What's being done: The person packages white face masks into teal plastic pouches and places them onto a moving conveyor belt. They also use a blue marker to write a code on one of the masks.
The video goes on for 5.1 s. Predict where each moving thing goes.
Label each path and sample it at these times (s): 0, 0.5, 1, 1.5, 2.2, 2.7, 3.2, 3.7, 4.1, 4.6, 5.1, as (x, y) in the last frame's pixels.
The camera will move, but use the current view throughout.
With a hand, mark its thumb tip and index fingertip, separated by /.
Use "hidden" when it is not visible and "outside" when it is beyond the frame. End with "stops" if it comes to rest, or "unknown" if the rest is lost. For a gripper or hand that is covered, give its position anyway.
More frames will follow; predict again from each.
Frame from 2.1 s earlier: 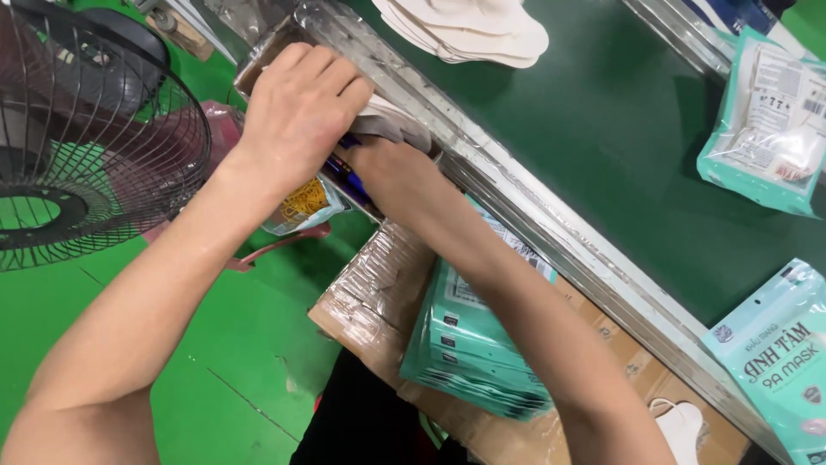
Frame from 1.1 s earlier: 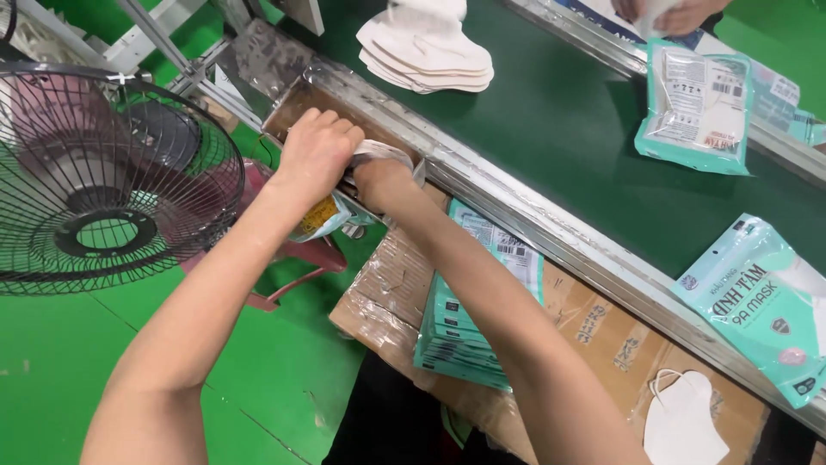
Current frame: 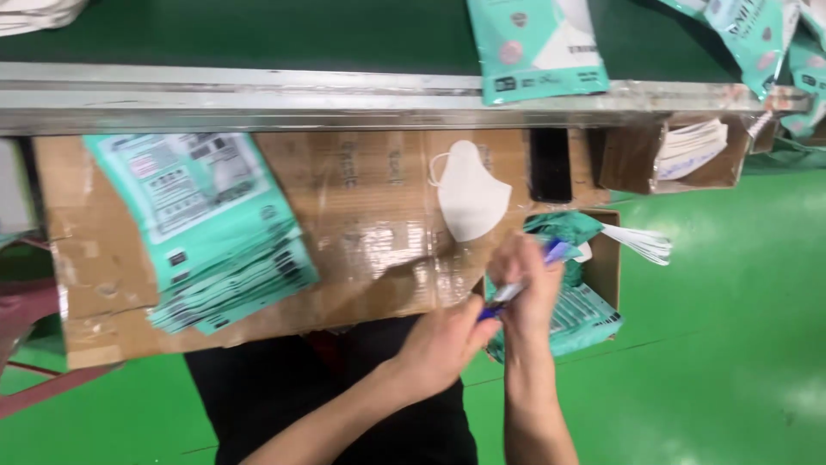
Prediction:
blue marker: (528, 273) (597, 260) (509, 198) (460, 206) (435, 208) (436, 207) (446, 212) (434, 226) (439, 232) (444, 229) (446, 222)
blue marker cap: (488, 313) (456, 195) (406, 204) hidden hidden hidden hidden hidden hidden hidden hidden
single white face mask: (471, 194) (467, 205) (411, 175) (415, 223) (401, 219) stops
left hand: (487, 332)/(472, 318) (461, 208)/(457, 190) (417, 210)/(402, 193) (389, 245)/(393, 221) (385, 231)/(377, 207) stops
right hand: (525, 242)/(520, 272) (629, 233)/(592, 250) (506, 192)/(497, 178) (435, 199)/(445, 191) (410, 202)/(421, 200) (416, 199)/(427, 197) (425, 200)/(436, 200) (411, 217)/(422, 216) (417, 222)/(427, 221) (420, 219)/(431, 218) (428, 212)/(439, 210)

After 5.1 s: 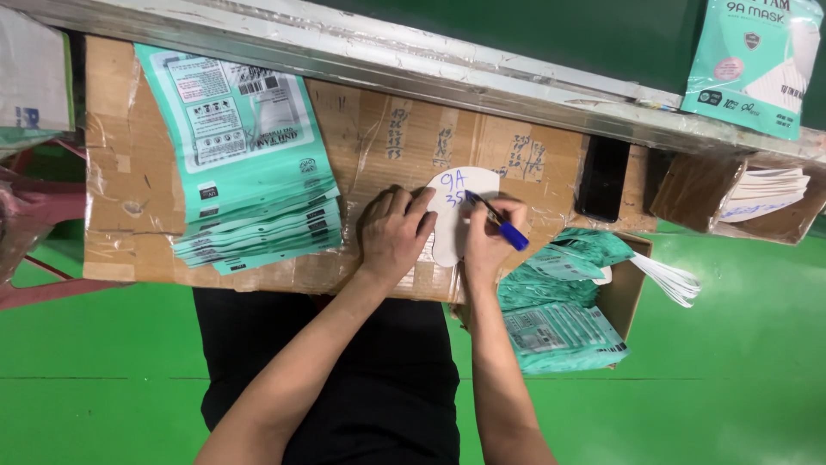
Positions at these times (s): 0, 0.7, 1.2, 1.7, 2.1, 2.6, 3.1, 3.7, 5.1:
blue marker: (499, 222) (493, 234) (496, 237) (502, 236) (512, 236) (510, 242) (503, 238) (501, 249) (508, 269)
left hand: (433, 214)/(431, 189) (433, 214)/(430, 188) (433, 216)/(430, 189) (433, 215)/(429, 190) (433, 216)/(429, 189) (434, 216)/(430, 189) (434, 215)/(432, 190) (440, 221)/(430, 188) (441, 233)/(451, 234)
right hand: (483, 206)/(495, 208) (474, 218)/(485, 222) (475, 220)/(487, 224) (484, 218)/(496, 223) (493, 218)/(503, 223) (492, 225)/(500, 230) (487, 218)/(498, 223) (483, 233)/(494, 235) (506, 266)/(504, 257)

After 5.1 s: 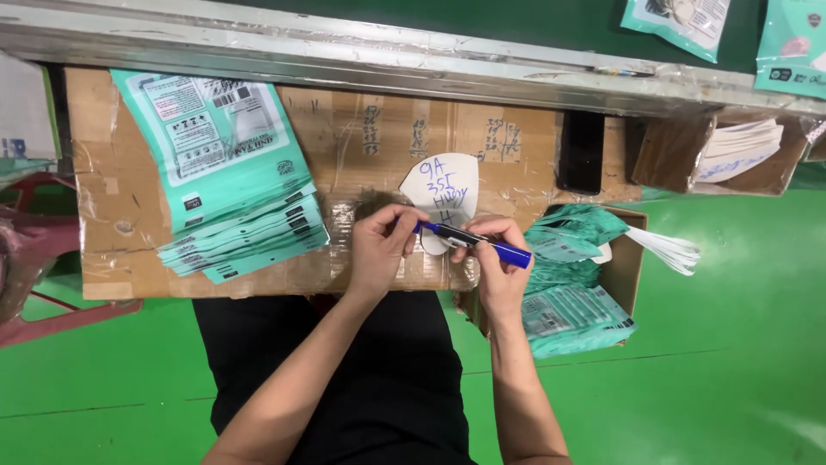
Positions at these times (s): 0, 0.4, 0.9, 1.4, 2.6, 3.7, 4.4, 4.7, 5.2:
blue marker: (480, 243) (468, 249) (604, 221) (750, 186) hidden (723, 181) stops
blue marker cap: (419, 225) (432, 221) (638, 264) (725, 181) hidden hidden hidden hidden hidden
single white face mask: (441, 196) (441, 196) (444, 206) (519, 197) hidden hidden hidden hidden hidden
stack of white masks: hidden hidden outside outside outside (433, 215) (455, 178) (403, 151) (351, 172)
teal plastic pouch: hidden hidden hidden hidden hidden (192, 143) (192, 143) (185, 113) (185, 133)
left hand: (415, 217)/(426, 218) (422, 210)/(430, 194) (441, 193)/(422, 157) (526, 187)/(525, 153) (389, 104)/(403, 47) (432, 263)/(407, 155) (317, 194)/(327, 177) (231, 168)/(231, 155) (277, 158)/(273, 148)
right hand: (480, 241)/(477, 232) (461, 267)/(460, 238) (620, 237)/(621, 221) (786, 203)/(798, 174) (786, 171)/(792, 163) (437, 250)/(472, 169) (468, 186)/(468, 163) (427, 147)/(421, 117) (358, 147)/(355, 113)

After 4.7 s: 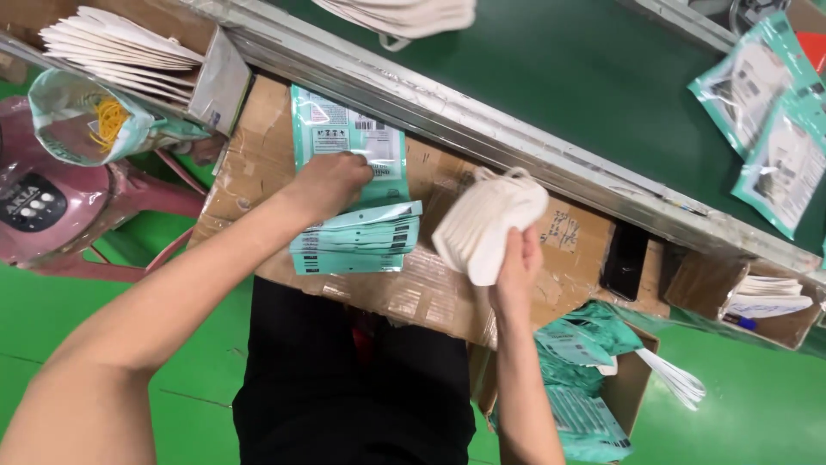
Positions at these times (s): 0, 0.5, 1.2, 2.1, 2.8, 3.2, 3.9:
stack of white masks: (490, 226) (447, 229) (479, 270) hidden hidden hidden hidden
teal plastic pouch: (351, 149) (370, 164) (494, 200) (582, 343) (560, 335) (546, 319) (791, 187)
stack of white masks: hidden hidden hidden hidden (395, 4) (395, 4) (453, 63)
left hand: (357, 196)/(361, 186) (414, 200)/(416, 193) (458, 265)/(458, 251) (514, 318)/(525, 291) (488, 297)/(486, 293) (502, 302)/(500, 296) (457, 95)/(474, 73)
right hand: (516, 229)/(517, 205) (470, 212)/(475, 187) (510, 265)/(543, 248) (497, 339)/(513, 329) (574, 307)/(574, 307) (527, 307)/(528, 302) (565, 247)/(585, 218)

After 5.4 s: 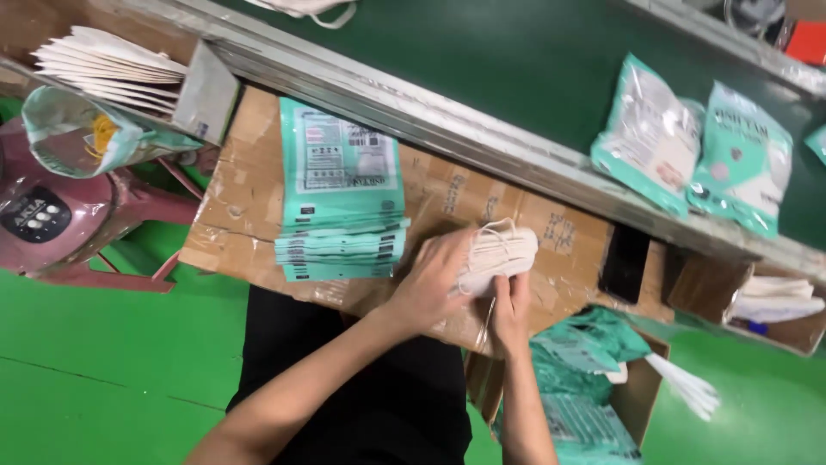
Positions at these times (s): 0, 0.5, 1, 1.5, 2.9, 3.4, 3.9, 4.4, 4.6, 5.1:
stack of white masks: (497, 256) (454, 224) (411, 245) (481, 287) hidden hidden hidden hidden hidden hidden
teal plastic pouch: (341, 161) (335, 153) (361, 179) (472, 194) hidden hidden (537, 335) (662, 108) stops
stack of white masks: hidden hidden hidden hidden hidden hidden hidden outside outside (503, 275)
left hand: (473, 283)/(455, 212) (340, 198)/(347, 193) (378, 216)/(383, 204) (442, 237)/(420, 184) unknown
right hand: (501, 274)/(507, 250) (492, 216)/(493, 191) (438, 226)/(431, 216) (501, 261)/(517, 242) (555, 308)/(544, 298) unknown

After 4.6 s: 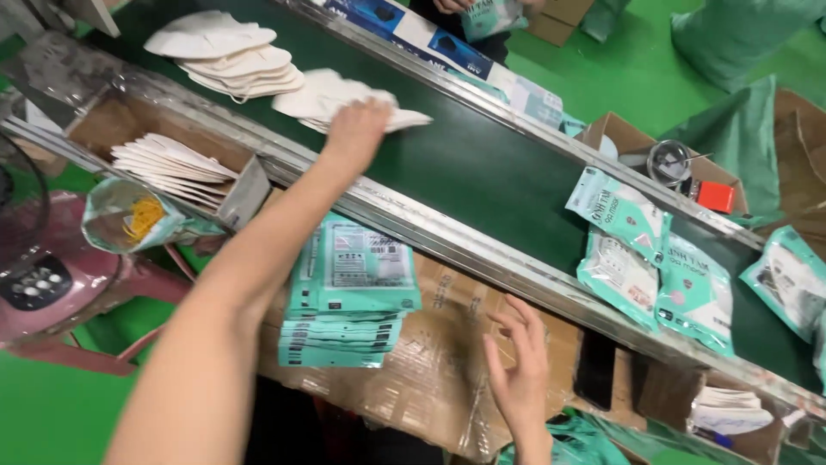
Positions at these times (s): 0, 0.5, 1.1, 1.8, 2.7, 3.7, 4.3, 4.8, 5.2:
stack of white masks: (348, 106) (499, 360) (473, 364) (480, 331) (453, 348) hidden hidden hidden hidden
teal plastic pouch: (368, 265) (368, 265) (368, 265) (363, 255) (458, 265) (481, 356) (476, 426) (465, 423) (681, 359)
left hand: (386, 136)/(392, 113) (476, 396)/(478, 293) (461, 386)/(458, 309) (368, 290)/(371, 289) (417, 327)/(403, 310) (470, 403)/(482, 373) (424, 378)/(428, 373) (443, 395)/(443, 393) (405, 344)/(412, 324)
right hand: (498, 333)/(506, 310) (481, 378)/(500, 339) (455, 382)/(513, 334) (504, 333)/(506, 317) (480, 332)/(485, 321) (488, 388)/(506, 374) (536, 388)/(534, 392) (479, 403)/(480, 402) (686, 408)/(672, 392)

